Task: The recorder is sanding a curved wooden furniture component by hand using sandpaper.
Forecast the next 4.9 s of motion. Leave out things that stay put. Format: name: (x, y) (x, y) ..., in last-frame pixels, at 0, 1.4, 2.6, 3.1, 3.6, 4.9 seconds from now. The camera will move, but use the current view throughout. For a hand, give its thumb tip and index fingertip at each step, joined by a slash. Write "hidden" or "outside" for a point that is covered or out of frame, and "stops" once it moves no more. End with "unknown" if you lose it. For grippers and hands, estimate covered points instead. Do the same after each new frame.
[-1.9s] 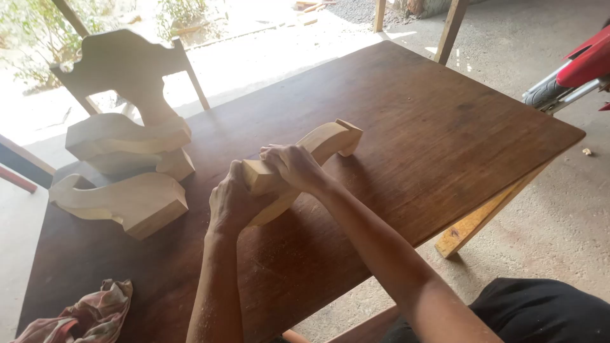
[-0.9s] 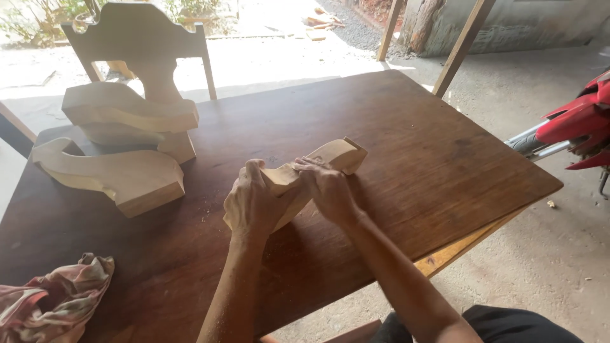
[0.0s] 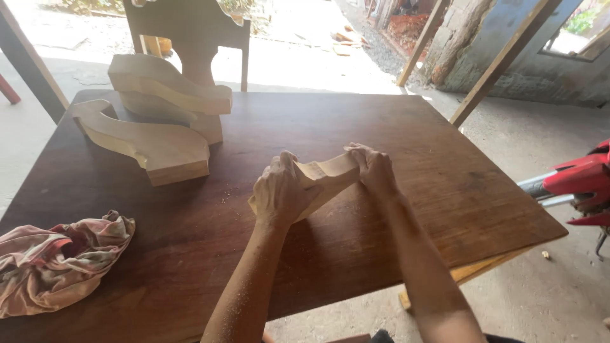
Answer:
left hand: (322, 187)/(291, 164) (321, 185)/(289, 162) (325, 182)/(297, 163) (327, 172)/(300, 159) (329, 177)/(299, 164) (330, 178)/(299, 162)
right hand: (351, 152)/(345, 153) (342, 164)/(332, 164) (312, 159)/(309, 164) (323, 167)/(318, 165) (324, 171)/(318, 166) (319, 166)/(319, 164)

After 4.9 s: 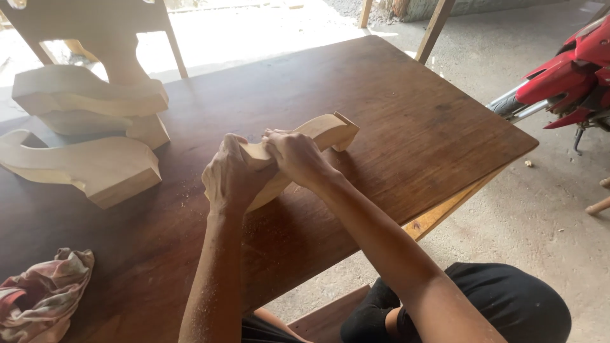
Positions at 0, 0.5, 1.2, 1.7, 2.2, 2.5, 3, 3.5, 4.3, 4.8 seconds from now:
curved wooden furniture leg: (278, 166) (277, 165) (254, 189) (225, 199) (223, 196) (224, 194) (222, 190) (222, 197) (206, 209) (220, 198)
folded piece of sandpaper: hidden hidden (300, 155) (312, 163) (312, 162) (314, 159) (316, 153) (315, 165) (300, 168) (315, 161)
left hand: (279, 156)/(243, 146) (278, 157)/(242, 147) (242, 200)/(206, 172) (303, 181)/(283, 155) (301, 167)/(280, 152) (299, 173)/(282, 153) (301, 184)/(281, 156) (295, 178)/(278, 159) (309, 183)/(271, 178) (313, 173)/(283, 166)
right hand: (265, 146)/(268, 143) (258, 141)/(261, 151) (304, 159)/(290, 160) (313, 156)/(309, 149) (316, 150)/(310, 141) (306, 148)/(303, 144) (307, 145)/(307, 144) (304, 141)/(312, 146) (295, 146)/(303, 148) (309, 142)/(314, 146)

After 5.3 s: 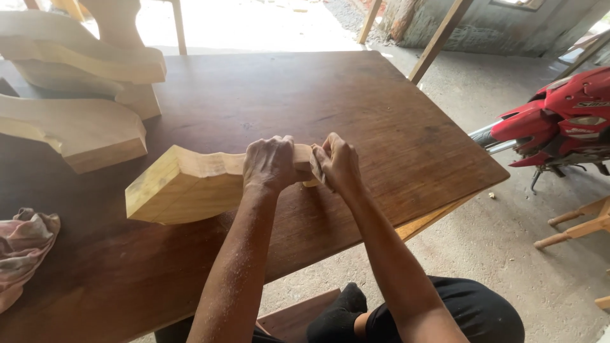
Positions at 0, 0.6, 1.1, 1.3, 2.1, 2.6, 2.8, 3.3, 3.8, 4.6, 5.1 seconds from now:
folded piece of sandpaper: (317, 167) (308, 159) (318, 173) (312, 161) (321, 173) (316, 166) (317, 172) (313, 163) (312, 162) (314, 163) (325, 184)
left hand: (308, 170)/(282, 158) (314, 179)/(282, 162) (317, 181)/(285, 164) (317, 182)/(285, 166) (318, 187)/(288, 164) (312, 180)/(285, 161) (314, 180)/(285, 161) (313, 177)/(285, 163) (315, 185)/(285, 166) stops
right hand: (315, 145)/(320, 151) (308, 141)/(315, 146) (317, 149)/(321, 155) (313, 142)/(318, 147) (317, 149)/(320, 154) (318, 148)/(322, 153) (318, 149)/(322, 154) (315, 143)/(319, 148) (313, 144)/(318, 149) (317, 147)/(321, 151) (330, 163)/(333, 169)

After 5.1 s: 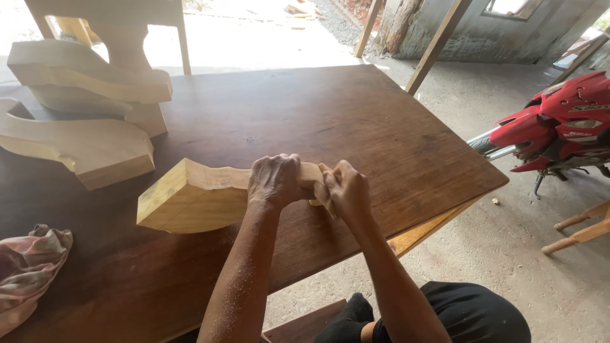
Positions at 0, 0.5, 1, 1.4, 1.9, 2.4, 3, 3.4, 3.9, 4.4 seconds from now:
curved wooden furniture leg: (225, 192) (225, 194) (225, 193) (228, 194) (234, 243) (236, 238) (237, 237) (238, 238) (234, 239) (234, 234)
folded piece of sandpaper: (325, 193) (325, 191) (325, 187) (325, 190) (364, 216) (325, 194) (326, 194) (323, 187) (320, 200) (318, 200)
left hand: (318, 192)/(290, 174) (320, 194)/(291, 175) (324, 200)/(292, 180) (326, 198)/(294, 182) (301, 216)/(302, 203) (320, 223)/(292, 199) (320, 214)/(294, 204) stops
right hand: (329, 172)/(332, 179) (329, 169)/(332, 176) (325, 162)/(329, 170) (327, 166)/(333, 173) (373, 191)/(373, 203) (329, 173)/(333, 181) (329, 170)/(333, 181) (330, 165)/(333, 178) (330, 175)/(335, 186) (328, 177)/(333, 189)

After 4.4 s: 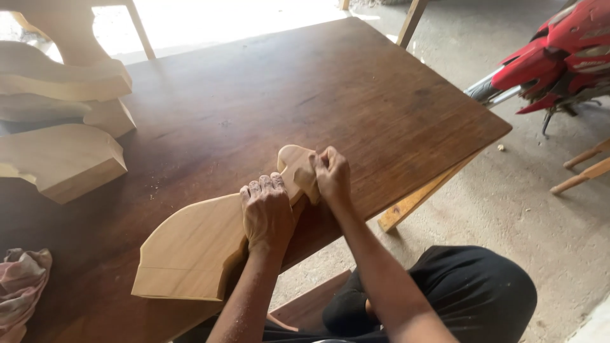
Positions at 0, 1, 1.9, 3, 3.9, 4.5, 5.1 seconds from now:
curved wooden furniture leg: (217, 229) (224, 230) (215, 207) (194, 198) (202, 194) (204, 193) (212, 193)
folded piece of sandpaper: (306, 181) (287, 185) (266, 223) (216, 234) (204, 236) (207, 236) (194, 241)
left hand: (304, 199)/(276, 188) (230, 278)/(129, 271) (188, 262)/(114, 198) (178, 255)/(125, 195) (181, 256)/(129, 193) (186, 249)/(129, 193) (185, 255)/(134, 195)
right hand: (314, 156)/(320, 168) (186, 220)/(200, 221) (241, 219)/(252, 212) (193, 232)/(209, 216) (176, 244)/(188, 226) (179, 242)/(196, 223) (171, 249)/(189, 227)

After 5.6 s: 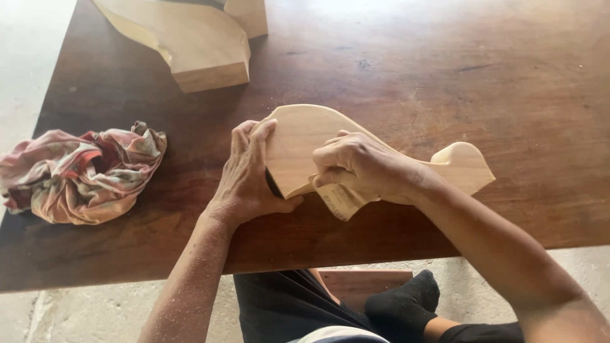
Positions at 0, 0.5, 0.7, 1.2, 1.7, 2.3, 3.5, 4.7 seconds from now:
curved wooden furniture leg: (351, 148) (345, 159) (347, 155) (352, 156) (353, 155) (347, 160) (382, 155) (368, 149)
folded piece of sandpaper: (341, 199) (421, 217) (374, 207) (358, 206) (328, 194) (330, 172) (280, 128) (278, 124)
left hand: (296, 203)/(269, 118) (296, 205)/(271, 120) (294, 206)/(273, 124) (294, 205)/(274, 124) (290, 207)/(271, 123) (308, 203)/(246, 116) (315, 190)/(285, 119) (309, 193)/(270, 115)
right hand: (311, 194)/(329, 185) (392, 198)/(409, 195) (347, 186)/(369, 187) (336, 187)/(359, 186) (309, 169)/(331, 175) (319, 147)/(322, 133) (280, 147)/(265, 131) (290, 134)/(275, 117)

